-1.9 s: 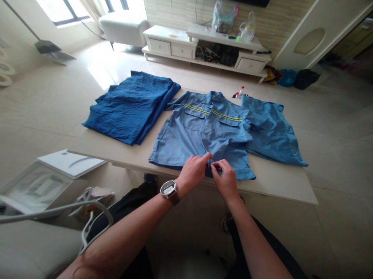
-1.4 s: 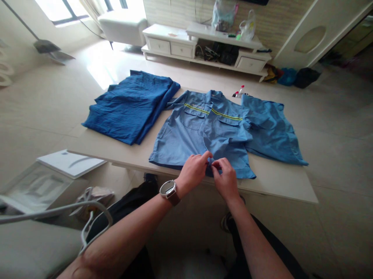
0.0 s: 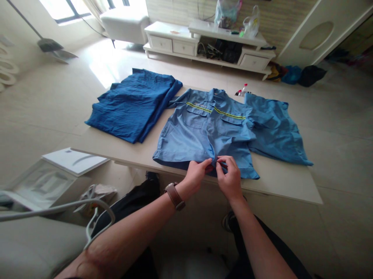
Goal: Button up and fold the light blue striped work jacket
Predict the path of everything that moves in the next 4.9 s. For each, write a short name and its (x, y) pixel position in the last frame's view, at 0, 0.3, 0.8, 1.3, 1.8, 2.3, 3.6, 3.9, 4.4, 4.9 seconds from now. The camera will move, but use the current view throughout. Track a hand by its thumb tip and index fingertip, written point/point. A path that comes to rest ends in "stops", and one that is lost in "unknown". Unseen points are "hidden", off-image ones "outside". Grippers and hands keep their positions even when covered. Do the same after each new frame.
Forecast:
left hand: (215, 159)/(213, 163) (214, 159)/(212, 164) (218, 164)/(214, 165) (215, 165)/(212, 167) (214, 161)/(209, 165) (218, 162)/(212, 163) (219, 160)/(214, 166) (220, 162)/(214, 167) (216, 166)/(210, 170) (215, 167)/(212, 169)

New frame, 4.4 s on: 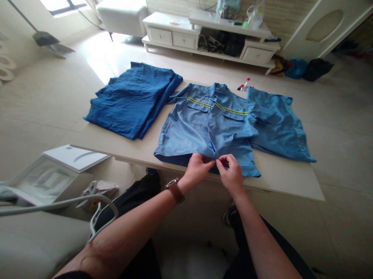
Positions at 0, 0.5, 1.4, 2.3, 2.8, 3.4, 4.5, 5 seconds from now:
light blue striped work jacket: (210, 128) (211, 128) (209, 139) (208, 140) (208, 141) (210, 141) stops
left hand: (217, 162)/(211, 167) (216, 163)/(213, 166) (195, 170)/(197, 166) (199, 173)/(195, 173) (201, 171)/(197, 172) (203, 170)/(208, 168) (208, 168)/(212, 169) (209, 166)/(215, 162)
right hand: (218, 160)/(219, 163) (219, 160)/(220, 163) (208, 183)/(208, 186) (205, 179)/(202, 171) (209, 174)/(209, 173) (214, 173)/(213, 176) (218, 168)/(216, 168) (214, 166)/(215, 167)

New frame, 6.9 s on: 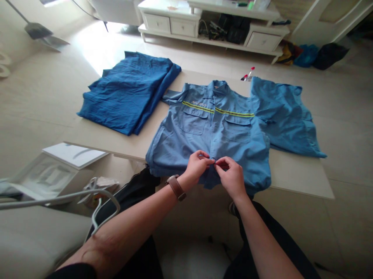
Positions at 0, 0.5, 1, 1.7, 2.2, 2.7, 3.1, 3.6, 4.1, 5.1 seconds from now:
light blue striped work jacket: (212, 136) (212, 136) (212, 136) (212, 136) (211, 136) (212, 136) (212, 136) (212, 137) (213, 145) (215, 144)
left hand: (215, 161)/(208, 157) (214, 161)/(206, 157) (215, 159)/(206, 156) (219, 158)/(214, 164) (221, 158)/(214, 166) (219, 159)/(212, 165) (217, 165)/(211, 168) (212, 170)/(210, 172) (211, 190)/(210, 190) (211, 167)/(215, 164)

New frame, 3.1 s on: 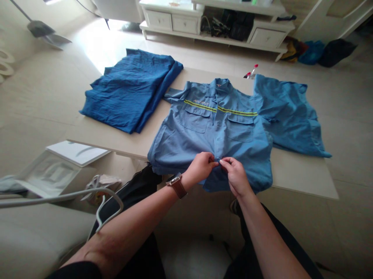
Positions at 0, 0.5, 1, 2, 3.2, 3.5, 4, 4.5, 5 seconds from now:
light blue striped work jacket: (214, 135) (214, 136) (215, 143) stops
left hand: (219, 164)/(214, 166) (214, 169)/(212, 171) (213, 189)/(212, 189) (214, 165)/(217, 163) (215, 164)/(219, 163) (213, 164)/(219, 160) (212, 164)/(220, 160) (213, 164)/(219, 160) (220, 165)/(216, 158)
right hand: (219, 159)/(221, 162) (217, 162)/(220, 165) (216, 167)/(213, 159) (222, 167)/(222, 162) (220, 165)/(220, 163) (221, 164)/(218, 163) (220, 164)/(220, 166) stops

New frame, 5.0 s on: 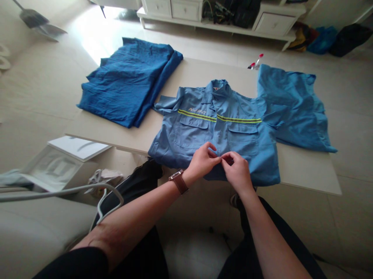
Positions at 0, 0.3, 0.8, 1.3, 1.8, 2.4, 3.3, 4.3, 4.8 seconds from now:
left hand: (220, 160)/(216, 153) (221, 157)/(213, 152) (222, 156)/(211, 152) (218, 156)/(211, 151) (218, 157)/(213, 151) (218, 159)/(214, 152) (211, 174)/(213, 170) (214, 156)/(217, 150) (215, 156)/(218, 157)
right hand: (222, 159)/(221, 161) (222, 159)/(221, 161) (221, 158)/(221, 161) (221, 157)/(222, 161) (222, 157)/(222, 161) (224, 156)/(224, 159) (218, 159)/(214, 152) (219, 159)/(223, 155) (219, 160)/(222, 155)

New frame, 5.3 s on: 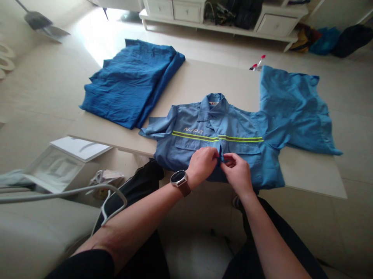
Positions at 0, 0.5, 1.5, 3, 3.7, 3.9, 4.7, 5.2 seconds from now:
left hand: (214, 159)/(219, 158) (215, 159)/(220, 159) (224, 160)/(220, 153) (216, 165)/(219, 153) stops
right hand: (221, 163)/(221, 157) (220, 162)/(221, 157) (224, 160)/(225, 157) (222, 158)/(224, 161) (224, 158)/(225, 153) (224, 155)/(225, 154) (223, 158)/(224, 163) (222, 163)/(226, 159)

